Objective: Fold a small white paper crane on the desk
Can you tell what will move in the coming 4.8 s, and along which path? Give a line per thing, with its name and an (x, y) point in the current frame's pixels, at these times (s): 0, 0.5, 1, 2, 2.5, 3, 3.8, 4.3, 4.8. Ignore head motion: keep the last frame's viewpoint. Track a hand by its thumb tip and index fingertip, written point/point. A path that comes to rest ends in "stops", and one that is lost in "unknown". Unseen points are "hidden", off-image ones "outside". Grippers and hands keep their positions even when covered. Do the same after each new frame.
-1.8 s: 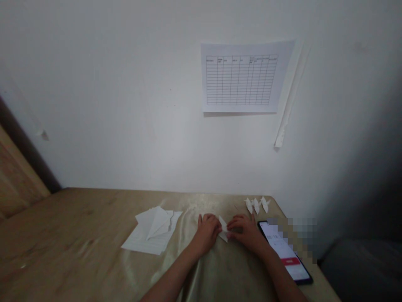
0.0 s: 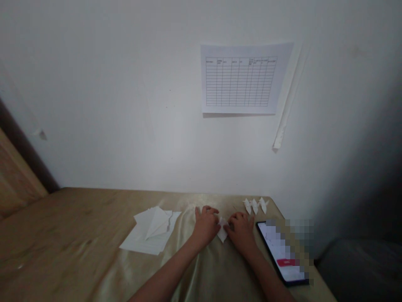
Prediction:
left hand: (219, 226)/(220, 227) (220, 225)/(219, 228) (219, 227)/(220, 225) (219, 227)/(221, 225) (218, 228)/(220, 224) (219, 233)/(219, 224) (223, 239)/(219, 224) stops

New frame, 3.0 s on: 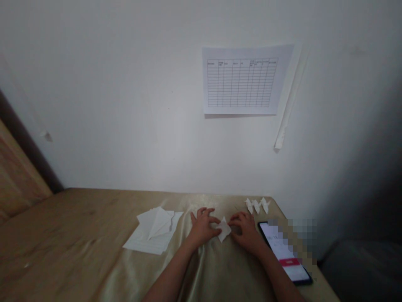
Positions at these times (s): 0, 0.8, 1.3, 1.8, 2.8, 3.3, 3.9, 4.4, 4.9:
left hand: (221, 234)/(221, 225) (225, 239)/(221, 224) (225, 243)/(222, 223) (225, 242)/(222, 223) (224, 222)/(225, 222) stops
right hand: (232, 231)/(228, 227) (228, 230)/(227, 228) (228, 229)/(227, 227) (228, 229)/(227, 228) (228, 230)/(227, 231) (228, 224)/(228, 225) stops

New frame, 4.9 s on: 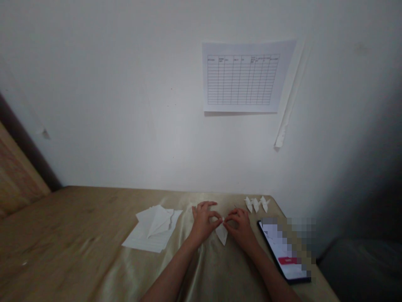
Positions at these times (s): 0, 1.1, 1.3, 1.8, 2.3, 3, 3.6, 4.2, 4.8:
small white folded paper: (222, 232) (224, 229) (225, 229) (224, 230) (224, 230) (224, 229) (222, 225) (222, 222) (221, 221)
left hand: (221, 221)/(222, 221) (218, 226)/(221, 222) (219, 230)/(220, 224) (222, 232)/(221, 226) (222, 231)/(219, 228) (221, 232)/(218, 227) (219, 228)/(217, 227) (223, 230)/(226, 222) (223, 228)/(226, 218)
right hand: (225, 223)/(224, 222) (232, 222)/(229, 223) (232, 222)/(229, 223) (229, 225)/(227, 226) (228, 226)/(226, 226) (222, 237)/(225, 226) (229, 235)/(228, 224) (229, 228)/(226, 228) (229, 229)/(228, 229)

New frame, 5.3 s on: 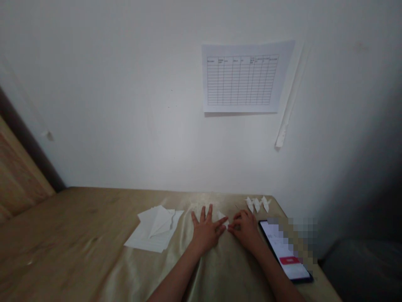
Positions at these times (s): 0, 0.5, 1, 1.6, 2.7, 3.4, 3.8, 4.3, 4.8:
left hand: (226, 227)/(226, 217) (223, 223)/(221, 212) (219, 217)/(216, 207) (225, 228)/(228, 218) (224, 222)/(221, 209) (218, 223)/(217, 210) (219, 224)/(221, 219) (222, 229)/(224, 218) (221, 228)/(223, 222)

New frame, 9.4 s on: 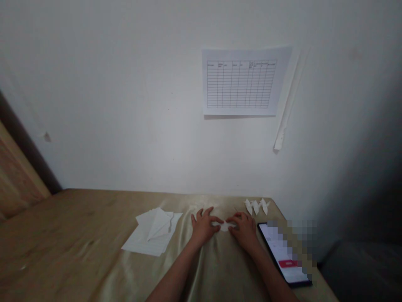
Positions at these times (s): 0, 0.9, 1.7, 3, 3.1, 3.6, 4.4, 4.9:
right hand: (232, 228)/(227, 221) (230, 227)/(232, 228) (231, 228)/(226, 225) (229, 228)/(224, 229) (228, 228)/(225, 230) (228, 228)/(225, 230) (228, 226)/(228, 228) (228, 226)/(228, 228)

